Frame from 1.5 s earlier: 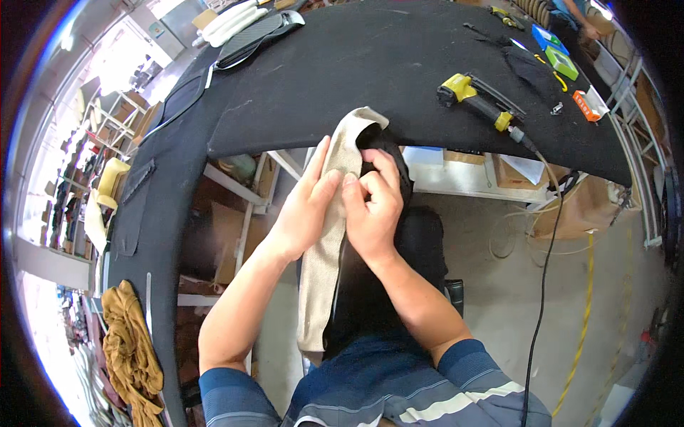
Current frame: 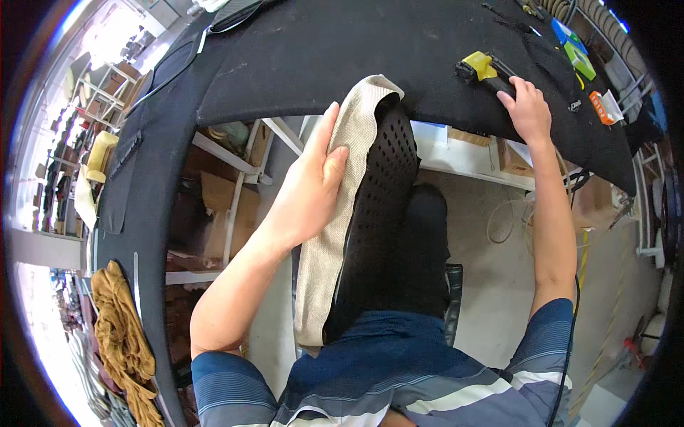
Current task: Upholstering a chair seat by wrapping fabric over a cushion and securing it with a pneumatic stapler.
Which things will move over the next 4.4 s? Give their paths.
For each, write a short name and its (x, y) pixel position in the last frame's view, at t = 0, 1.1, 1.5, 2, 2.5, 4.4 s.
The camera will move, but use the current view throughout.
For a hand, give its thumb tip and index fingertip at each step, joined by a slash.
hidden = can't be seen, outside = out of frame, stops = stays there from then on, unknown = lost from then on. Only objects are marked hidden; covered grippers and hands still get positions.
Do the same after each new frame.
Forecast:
yellow pneumatic stapler: (492, 75) (428, 135) (427, 135) (428, 147) (430, 146) (415, 166)
left hand: (344, 149)/(334, 109) (354, 145)/(336, 110) (353, 146)/(335, 109) (353, 149)/(336, 110) (356, 152)/(339, 112) (329, 174)/(337, 139)
right hand: (502, 93)/(513, 79) (430, 170)/(426, 144) (434, 171)/(426, 145) (431, 181)/(430, 150) (430, 184)/(430, 150) (429, 197)/(424, 177)

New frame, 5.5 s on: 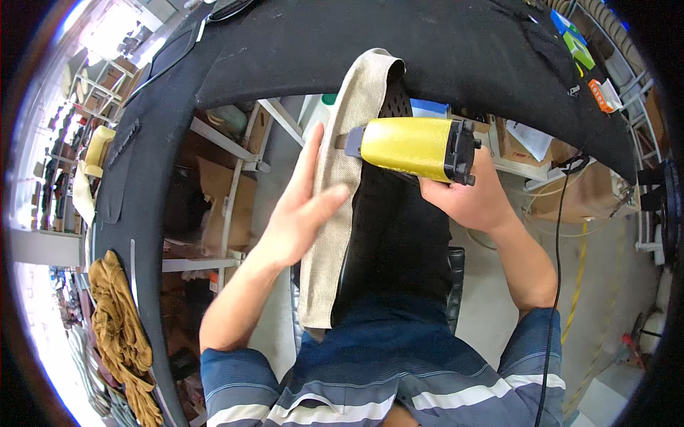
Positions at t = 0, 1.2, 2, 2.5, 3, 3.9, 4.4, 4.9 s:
chair seat with beige fabric: (351, 190) (352, 193) (351, 193) (350, 192) (355, 189) (390, 207) (412, 206) (386, 212)
yellow pneumatic stapler: (413, 149) (412, 160) (407, 168) (406, 174) (484, 109) (482, 89) stops
left hand: (344, 186)/(322, 127) (343, 198)/(321, 132) (345, 198)/(321, 133) (345, 198)/(321, 134) (351, 202)/(326, 130) (422, 77)/(419, 42) (389, 96)/(410, 82) (453, 260)/(459, 188)
right hand: (426, 179)/(424, 166) (425, 189)/(419, 172) (421, 199)/(411, 176) (418, 203)/(413, 176) (474, 135)/(477, 117) (418, 222)/(416, 234) (445, 201)/(431, 188) (464, 223)/(436, 176)

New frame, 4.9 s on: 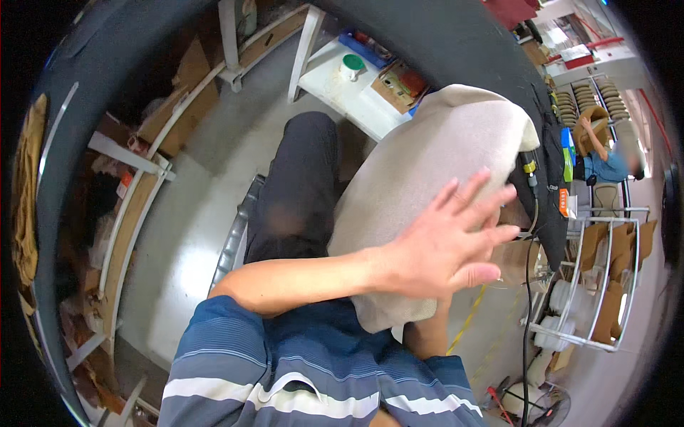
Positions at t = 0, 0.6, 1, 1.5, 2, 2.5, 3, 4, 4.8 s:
chair seat with beige fabric: (430, 194) (435, 209) (433, 208) (436, 211) (431, 206) (424, 204) (406, 174) (398, 160) (415, 167)
left hand: (486, 256)/(505, 208) (403, 196)/(393, 176) (436, 218)/(446, 184) (498, 173)/(503, 138) (391, 185)/(384, 173) (378, 166)/(379, 158) (419, 118)/(436, 131) (423, 63)/(420, 69) (447, 140)/(456, 138)
right hand: (498, 233)/(488, 191) (498, 228)/(482, 205) (495, 241)/(484, 211) (494, 223)/(480, 198) (489, 216)/(478, 193) (487, 220)/(470, 193) (438, 168)/(420, 165) (416, 151)/(402, 166) (423, 172)/(410, 177)

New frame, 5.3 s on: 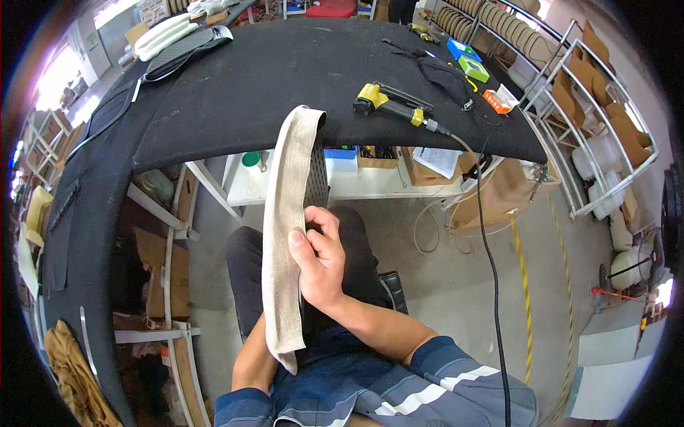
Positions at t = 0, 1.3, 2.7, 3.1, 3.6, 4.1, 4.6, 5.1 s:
chair seat with beige fabric: (292, 233) (285, 235) (311, 246) (365, 230) (309, 239) (284, 239) (283, 240) (288, 236)
left hand: (288, 222)/(312, 206) (252, 214)/(252, 187) (324, 277)/(315, 211) (320, 232)/(328, 231) (284, 185)/(312, 182) (264, 227)/(257, 190) (258, 233)/(244, 193) (263, 232)/(247, 191)
right hand: (292, 238)/(293, 243) (275, 232)/(290, 245) (359, 238)/(336, 227) (382, 224)/(360, 201) (311, 235)/(304, 232) (277, 246)/(288, 256) (297, 221)/(302, 224) (389, 105)/(387, 86)

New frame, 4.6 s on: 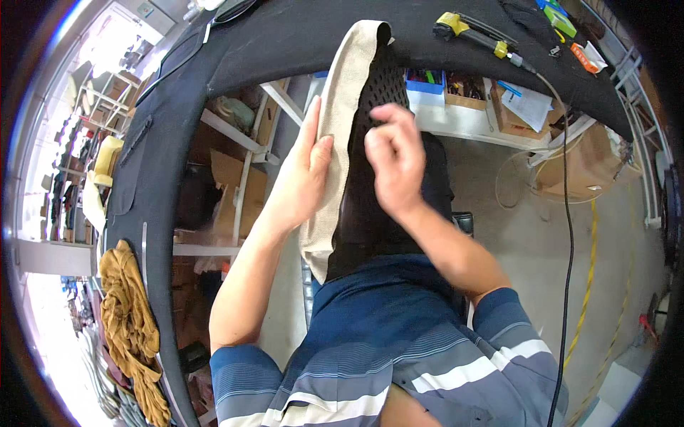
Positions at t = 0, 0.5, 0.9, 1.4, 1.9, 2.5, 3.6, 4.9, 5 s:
yellow pneumatic stapler: (467, 31) (474, 32) (459, 54) (406, 108) (401, 110) (402, 129) (402, 145) (396, 172) (394, 174)
left hand: (330, 137)/(321, 101) (335, 138)/(323, 99) (341, 138)/(329, 96) (342, 139)/(331, 95) (343, 138)/(331, 94) (344, 138)/(332, 95) (341, 161)/(327, 113) (335, 184)/(320, 136) (334, 184)/(318, 135)
right hand: (373, 131)/(379, 136) (479, 43)/(476, 23) (467, 86)/(471, 65) (421, 142)/(414, 122) (419, 140)/(414, 123) (421, 156)/(415, 141) (418, 175)/(413, 160) (416, 200)/(409, 177) (414, 200)/(407, 174)

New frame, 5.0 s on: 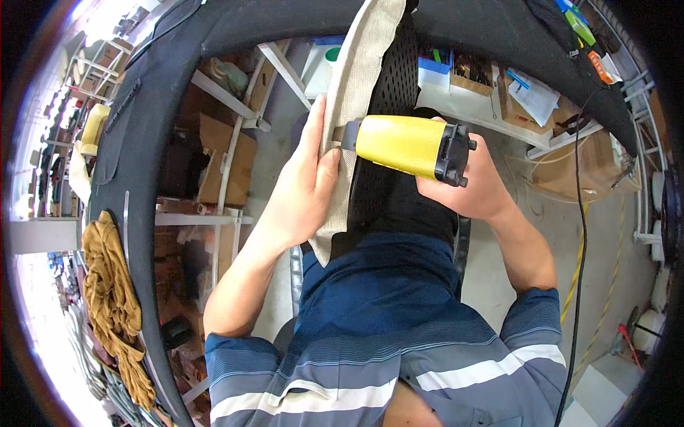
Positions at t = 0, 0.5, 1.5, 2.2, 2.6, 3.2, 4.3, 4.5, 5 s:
chair seat with beige fabric: (362, 117) (364, 108) (359, 116) (355, 120) (356, 123) (353, 126) (357, 122) (362, 115) (402, 125)
yellow pneumatic stapler: (407, 147) (397, 138) (392, 158) (390, 171) (393, 176) (385, 184) (381, 195) (380, 191) (486, 24)
left hand: (334, 154)/(319, 99) (312, 160)/(304, 119) (322, 169)/(308, 114) (317, 180)/(303, 124) (321, 198)/(301, 141) (318, 198)/(299, 140) (319, 199)/(297, 143) (320, 195)/(296, 141) (420, 272)/(401, 184)
right hand: (421, 178)/(416, 149) (405, 173)/(400, 154) (405, 191)/(399, 157) (399, 202)/(402, 167) (404, 206)/(404, 171) (393, 211)/(395, 173) (389, 217)/(385, 183) (392, 216)/(388, 178) (495, 41)/(496, 19)

